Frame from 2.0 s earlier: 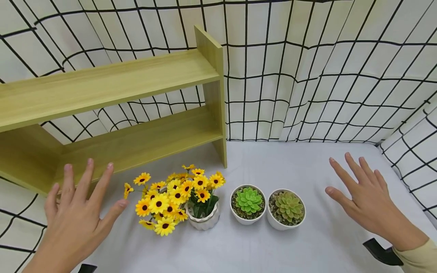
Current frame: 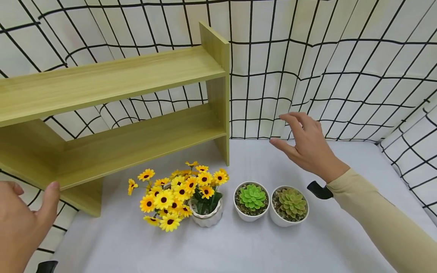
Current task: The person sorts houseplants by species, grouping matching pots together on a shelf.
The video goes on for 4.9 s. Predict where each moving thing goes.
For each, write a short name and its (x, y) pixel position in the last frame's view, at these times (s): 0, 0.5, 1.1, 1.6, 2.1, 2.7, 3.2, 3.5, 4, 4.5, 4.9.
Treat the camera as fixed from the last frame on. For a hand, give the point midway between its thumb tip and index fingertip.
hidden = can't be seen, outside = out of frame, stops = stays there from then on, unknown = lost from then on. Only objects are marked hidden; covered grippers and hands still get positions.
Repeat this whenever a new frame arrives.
wooden two-tier shelf: (128, 119) (128, 119) (128, 119) (128, 119) (131, 120) (152, 117) (176, 115) (190, 112) (213, 112) (224, 111) (225, 112)
left hand: (27, 186) (24, 178) (14, 174) unknown
right hand: (267, 130) (247, 124) (222, 120) (216, 119) (218, 119) (236, 123) (257, 129) (268, 131) (291, 134) (303, 135) (301, 136)

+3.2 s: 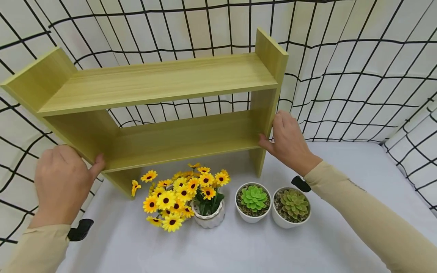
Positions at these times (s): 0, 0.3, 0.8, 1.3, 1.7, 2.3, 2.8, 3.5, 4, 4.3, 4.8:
wooden two-tier shelf: (178, 117) (191, 114) (214, 113) (225, 113) stops
left hand: (79, 159) (94, 154) (120, 144) (132, 141) (132, 138) (135, 139) (138, 144) stops
right hand: (257, 130) (269, 132) (291, 134) (303, 135) (301, 137) (305, 139) (308, 153) (295, 186) (289, 195) (285, 199) (283, 202)

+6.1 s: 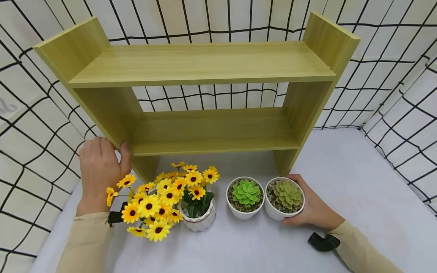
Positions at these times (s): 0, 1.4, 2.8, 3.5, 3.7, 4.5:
olive-green succulent in white pot: (284, 199) (286, 195) (298, 172) (296, 153) (294, 143) (265, 101)
right hand: (275, 198) (275, 193) (287, 170) (283, 153) (282, 142) (254, 101)

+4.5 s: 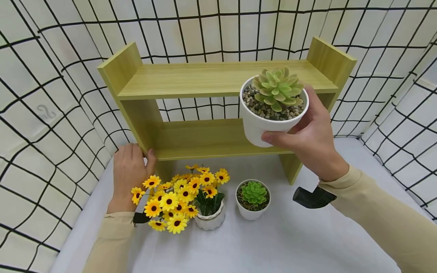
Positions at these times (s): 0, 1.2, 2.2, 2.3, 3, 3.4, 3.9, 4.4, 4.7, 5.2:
olive-green succulent in white pot: (273, 108) (238, 57) (213, 50) (211, 51) (208, 49) (197, 49) (178, 48) (164, 48) (156, 48) (145, 48)
right hand: (263, 109) (230, 55) (204, 50) (203, 49) (212, 51) (203, 48) (184, 45) (171, 47) (163, 48) (154, 49)

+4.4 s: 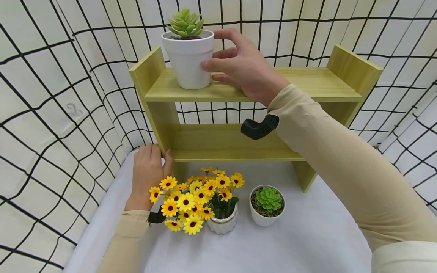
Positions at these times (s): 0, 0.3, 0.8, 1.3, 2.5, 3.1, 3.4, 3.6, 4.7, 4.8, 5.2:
olive-green succulent in white pot: (190, 52) (183, 52) (172, 52) stops
bright green succulent in white pot: (267, 205) (267, 205) (267, 205) (267, 205) (267, 205) (267, 205) (267, 205) (267, 205) (273, 200) (274, 198) (283, 189)
right hand: (197, 52) (190, 53) (182, 54) (202, 58) (269, 156) (273, 186) (268, 196) (264, 200) (266, 196) (267, 195) (274, 185)

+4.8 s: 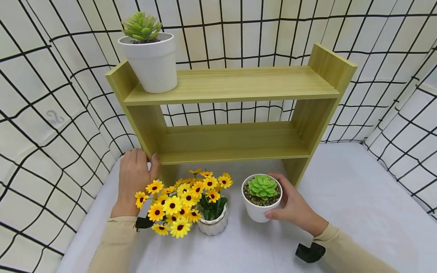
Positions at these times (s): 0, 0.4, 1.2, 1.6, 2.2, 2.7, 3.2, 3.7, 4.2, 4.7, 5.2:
bright green succulent in white pot: (262, 197) (268, 188) (285, 145) (299, 115) (299, 68) (290, 57) (293, 54) stops
right hand: (255, 194) (260, 185) (278, 142) (287, 105) (291, 58) (284, 49) (290, 48) (290, 46) (309, 35) (314, 53) (294, 113)

